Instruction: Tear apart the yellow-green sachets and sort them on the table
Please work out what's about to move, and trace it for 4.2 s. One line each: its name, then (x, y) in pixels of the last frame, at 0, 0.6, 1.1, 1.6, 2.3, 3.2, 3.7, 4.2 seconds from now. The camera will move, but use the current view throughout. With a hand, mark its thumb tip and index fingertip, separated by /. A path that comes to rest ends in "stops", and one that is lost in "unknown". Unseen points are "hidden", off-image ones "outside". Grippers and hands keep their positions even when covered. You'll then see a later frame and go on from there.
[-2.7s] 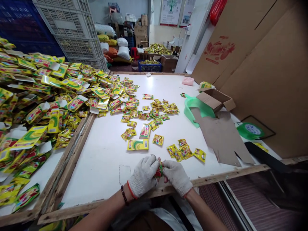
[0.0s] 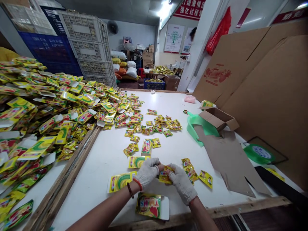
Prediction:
yellow-green candy box: (138, 162) (138, 162) (138, 162) (138, 162) (144, 161) (156, 162) hidden hidden
yellow-green candy box: (146, 148) (154, 146) (160, 177) (162, 176) (161, 178) (155, 176) stops
yellow-green candy box: (121, 182) (121, 182) (121, 182) (121, 182) (121, 182) (121, 182) (128, 169) (143, 177)
small yellow sachets: (165, 174) (172, 163) (173, 178) (172, 174) hidden hidden hidden hidden
left hand: (160, 165)/(159, 167) (148, 151)/(155, 142) (155, 183)/(161, 170) (157, 183)/(161, 170) (143, 166)/(145, 157) unknown
right hand: (166, 169)/(166, 168) (176, 160)/(175, 160) (175, 171)/(172, 172) (174, 174)/(171, 174) (167, 178)/(165, 181) (162, 160)/(163, 167) (157, 162)/(155, 161) (156, 178)/(153, 173)

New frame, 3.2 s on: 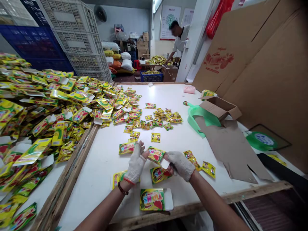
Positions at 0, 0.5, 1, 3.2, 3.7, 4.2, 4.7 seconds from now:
yellow-green candy box: (154, 200) (154, 200) (154, 200) (154, 200) (154, 200) (149, 196) (157, 210)
yellow-green candy box: (157, 157) hidden hidden (148, 156) stops
yellow-green candy box: (120, 180) (128, 167) (144, 178) hidden outside hidden hidden
right hand: (164, 155)/(165, 162) (159, 157)/(157, 155) (159, 174)/(155, 169) unknown

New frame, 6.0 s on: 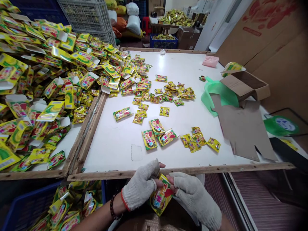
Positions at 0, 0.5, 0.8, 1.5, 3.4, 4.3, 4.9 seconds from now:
yellow-green candy box: (156, 127) (156, 127) (156, 127) (156, 127) (155, 125) (160, 191) (161, 202)
yellow-green candy box: (167, 137) (167, 137) (165, 143) (161, 198) hidden hidden hidden
left hand: (159, 184)/(162, 168) (120, 194)/(123, 200) (147, 168)/(151, 160) (161, 186)/(159, 187) (140, 155)/(142, 150) (157, 179)/(156, 174) (159, 193)/(159, 176)
right hand: (170, 186)/(161, 181) (169, 158)/(166, 149) (172, 137)/(170, 132) (167, 181)/(170, 187) (155, 128)/(162, 117) (168, 182)/(167, 177) (166, 186)/(161, 186)

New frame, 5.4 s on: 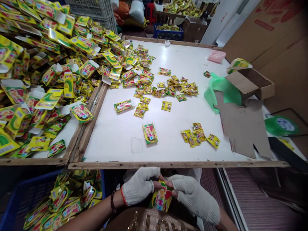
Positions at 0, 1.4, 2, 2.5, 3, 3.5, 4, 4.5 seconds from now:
yellow-green candy box: (123, 107) (123, 107) (123, 107) (123, 107) (129, 108) (155, 141) (157, 151) (158, 153)
yellow-green candy box: (150, 133) (153, 152) (153, 153) (152, 153) hidden hidden hidden hidden
left hand: (161, 185)/(163, 183) (152, 144)/(151, 144) (151, 140)/(151, 144) (147, 143)/(150, 143) (129, 110)/(126, 105) (152, 138)/(149, 131) (154, 142)/(154, 137) (156, 143)/(157, 144)
right hand: (171, 191)/(164, 192) (160, 143)/(159, 144) (158, 141)/(155, 141) (159, 145)/(155, 142) (139, 159)/(134, 154) (159, 137)/(162, 133) (163, 140)/(160, 136) (163, 141)/(160, 142)

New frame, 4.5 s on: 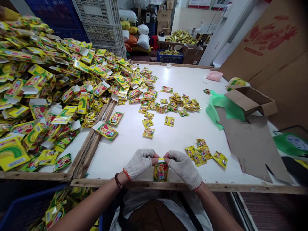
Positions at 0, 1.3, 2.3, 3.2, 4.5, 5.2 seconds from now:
yellow-green candy box: (107, 131) (137, 153) (155, 168) (153, 170) hidden hidden
yellow-green candy box: (116, 118) (116, 118) (116, 118) (116, 118) (153, 155) (152, 169)
left hand: (159, 160)/(160, 160) (134, 147)/(140, 146) (153, 160)/(152, 149) (149, 162)/(151, 159) (154, 158)/(149, 149) (149, 159)/(149, 154)
right hand: (166, 158)/(164, 159) (153, 162)/(153, 154) (161, 157)/(158, 152) (160, 163)/(157, 159) (158, 156)/(158, 145) (158, 158)/(155, 154)

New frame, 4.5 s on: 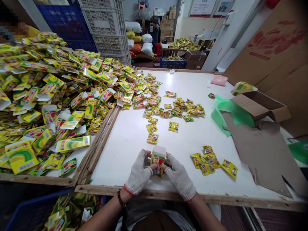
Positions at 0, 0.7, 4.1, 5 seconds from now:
yellow-green candy box: (158, 162) (156, 177) hidden hidden
left hand: (158, 165)/(153, 156) (153, 166)/(153, 160) (131, 168)/(128, 168) (145, 166)/(145, 161)
right hand: (163, 164)/(163, 151) (163, 166)/(160, 161) (136, 171)/(137, 155) (154, 163)/(152, 158)

